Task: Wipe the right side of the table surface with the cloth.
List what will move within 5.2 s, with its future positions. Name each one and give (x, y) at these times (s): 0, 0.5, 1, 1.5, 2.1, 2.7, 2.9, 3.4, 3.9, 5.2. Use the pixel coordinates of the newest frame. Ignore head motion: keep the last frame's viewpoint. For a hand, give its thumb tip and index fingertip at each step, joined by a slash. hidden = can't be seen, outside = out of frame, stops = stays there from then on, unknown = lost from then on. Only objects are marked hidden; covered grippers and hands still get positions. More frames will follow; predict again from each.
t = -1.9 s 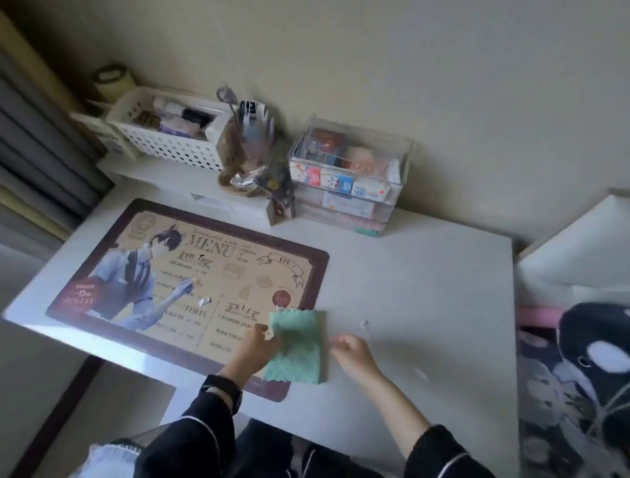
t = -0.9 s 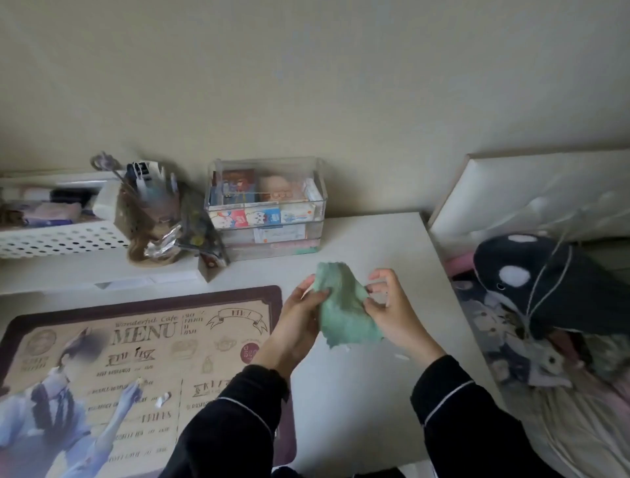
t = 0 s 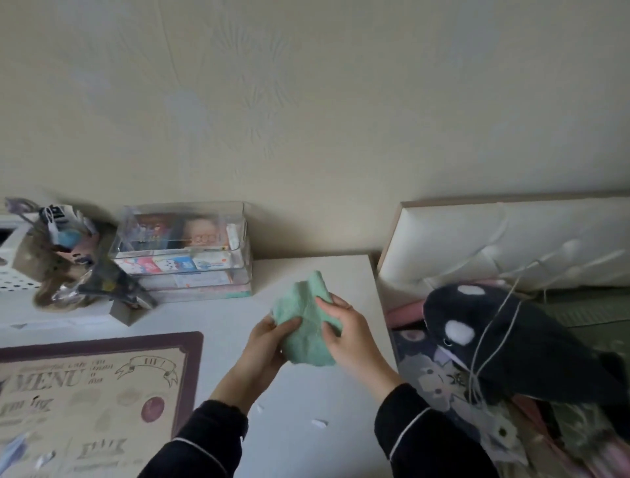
green cloth: (305, 323) (332, 325) (374, 316) (334, 279) (322, 267) (343, 250) (308, 259) (265, 270) (265, 254) (293, 251)
left hand: (300, 321)/(307, 315) (318, 296)/(339, 303) (243, 339)/(213, 328) (246, 333)/(227, 315) (247, 331)/(234, 312) (243, 332)/(234, 313) (243, 332)/(234, 312) (243, 333)/(235, 314) (242, 333)/(235, 315) (238, 334)/(235, 315)
right hand: (325, 321)/(316, 293) (318, 318)/(309, 325) (371, 308)/(370, 315) (334, 296)/(335, 282) (338, 275)/(331, 269) (357, 263)/(353, 256) (313, 273)/(308, 268) (280, 274)/(275, 268) (281, 265)/(272, 256) (301, 259)/(299, 255)

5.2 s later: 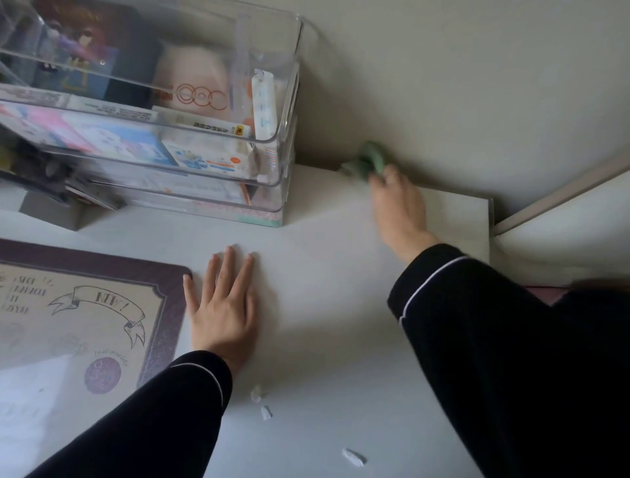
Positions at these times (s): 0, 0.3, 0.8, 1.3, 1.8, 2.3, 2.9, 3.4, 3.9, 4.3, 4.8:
green cloth: (366, 163) (339, 227) (386, 208) (413, 222) (446, 211) (436, 254) (498, 276) (513, 295) (500, 330) (482, 348) (503, 372)
right hand: (379, 182)/(374, 174) (365, 233)/(348, 241) (399, 223)/(396, 217) (440, 240)/(420, 224) (474, 245)/(458, 210) (466, 285)/(442, 258) (500, 307)/(508, 282) (509, 320)/(515, 308) (497, 358)/(511, 324) (478, 376)/(487, 344) (490, 398)/(504, 369)

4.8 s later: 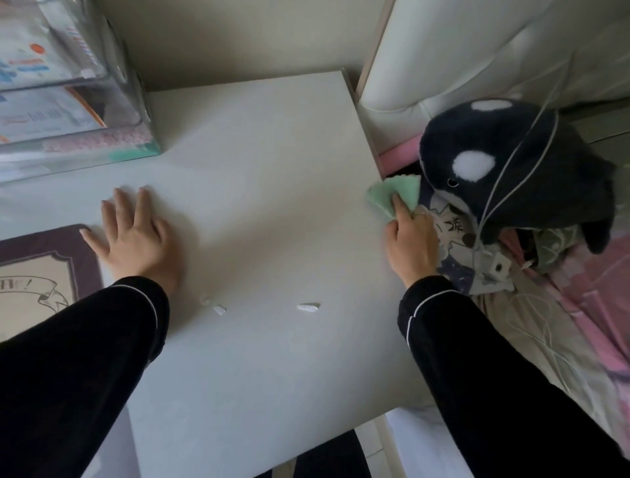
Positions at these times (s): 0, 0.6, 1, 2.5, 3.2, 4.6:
green cloth: (395, 195) (341, 192) (342, 150) (194, 146) (96, 324) (331, 286)
left hand: (153, 223)/(143, 191) (152, 222)/(141, 188) (151, 221)/(137, 186) (181, 345)/(69, 295) (199, 433)/(120, 331) (203, 447)/(129, 330)
right hand: (393, 219)/(396, 194) (352, 221)/(347, 191) (336, 175)/(341, 147) (204, 178)/(196, 142) (142, 326)/(128, 317) (354, 315)/(340, 281)

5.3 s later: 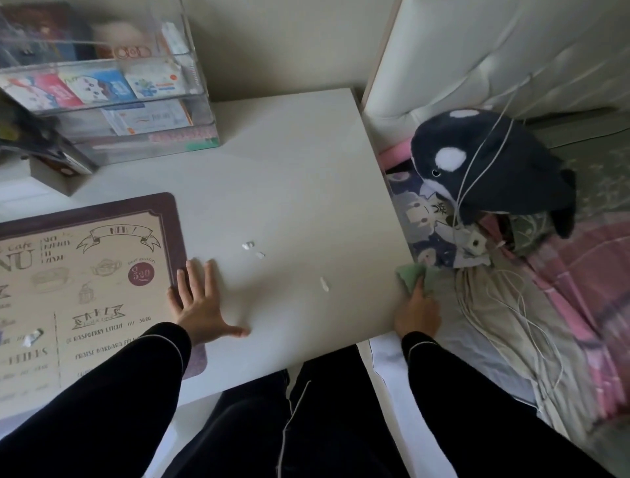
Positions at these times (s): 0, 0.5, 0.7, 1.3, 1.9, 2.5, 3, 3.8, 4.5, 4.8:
green cloth: (411, 278) (411, 280) (331, 267) (344, 221) (266, 222) (237, 315) (243, 310) (227, 373) (315, 313) (375, 277)
left hand: (256, 337)/(205, 261) (247, 320)/(196, 277) (224, 320)/(185, 299) (224, 367)/(156, 306) (226, 371)/(151, 307) (227, 371)/(153, 305) (227, 374)/(154, 305) (184, 331)/(162, 307) (189, 332)/(164, 308) (192, 331)/(164, 306)
right hand: (412, 302)/(424, 275) (397, 301)/(415, 281) (323, 290)/(336, 268) (341, 234)/(347, 218) (271, 233)/(263, 216) (256, 337)/(250, 321) (252, 340)/(246, 323) (256, 398)/(254, 389) (333, 336)/(330, 335) (369, 299)/(378, 279)

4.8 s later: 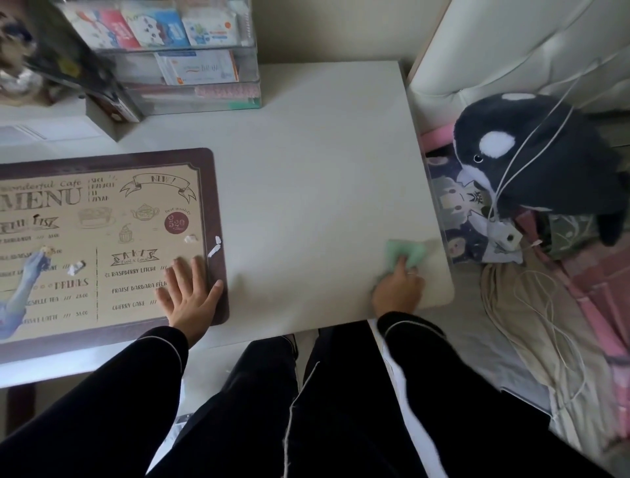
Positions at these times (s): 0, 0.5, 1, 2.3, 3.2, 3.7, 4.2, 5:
green cloth: (404, 255) (397, 205) (209, 226) (295, 143) (195, 206) (230, 113) (185, 115) (110, 142)
long white paper scrap: (214, 250) (214, 250) (190, 235) (83, 239) stops
left hand: (220, 283)/(196, 256) (229, 286)/(192, 258) (205, 299)/(122, 279) (193, 325)/(106, 279) (214, 260)/(143, 197) (215, 261)/(150, 199) stops
right hand: (394, 277)/(406, 259) (380, 229)/(400, 209) (229, 251)/(227, 224) (324, 168)/(314, 153) (231, 212)/(222, 215) (238, 149)/(235, 140) (204, 138)/(202, 135) (145, 152)/(121, 144)

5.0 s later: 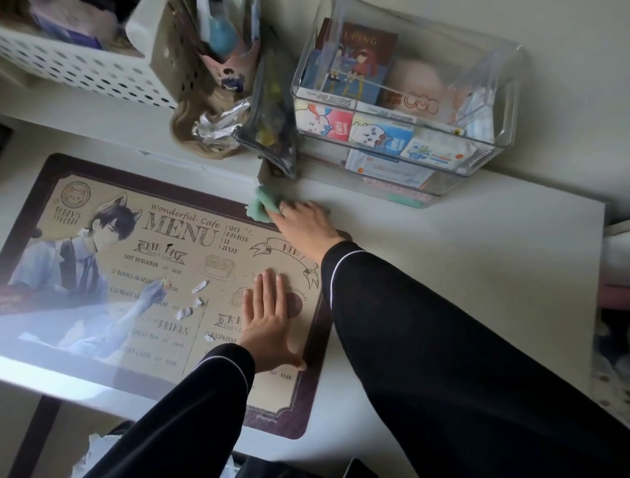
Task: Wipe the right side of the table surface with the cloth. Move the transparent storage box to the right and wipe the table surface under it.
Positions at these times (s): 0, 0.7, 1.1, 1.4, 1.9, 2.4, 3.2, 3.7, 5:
green cloth: (264, 205) (353, 251) (469, 266) (331, 363) (464, 335) (358, 436) hidden hidden hidden
stacked transparent storage box: (399, 113) (399, 113) (399, 113) (399, 113) (399, 113) (399, 113) (398, 107) (397, 109) (609, 182)
left hand: (313, 370)/(276, 274) (316, 371)/(275, 275) (314, 375)/(275, 277) (315, 363)/(277, 277) (312, 319)/(283, 278) (311, 314)/(313, 294) (302, 137)/(293, 156) (316, 140)/(304, 156) (515, 181)/(498, 195)
right hand: (289, 219)/(269, 202) (380, 275)/(364, 251) (468, 294)/(464, 267) (353, 393)/(338, 372) (457, 365)/(461, 327) (426, 371)/(397, 371) (456, 162)/(440, 159) (455, 167)/(448, 163) outside

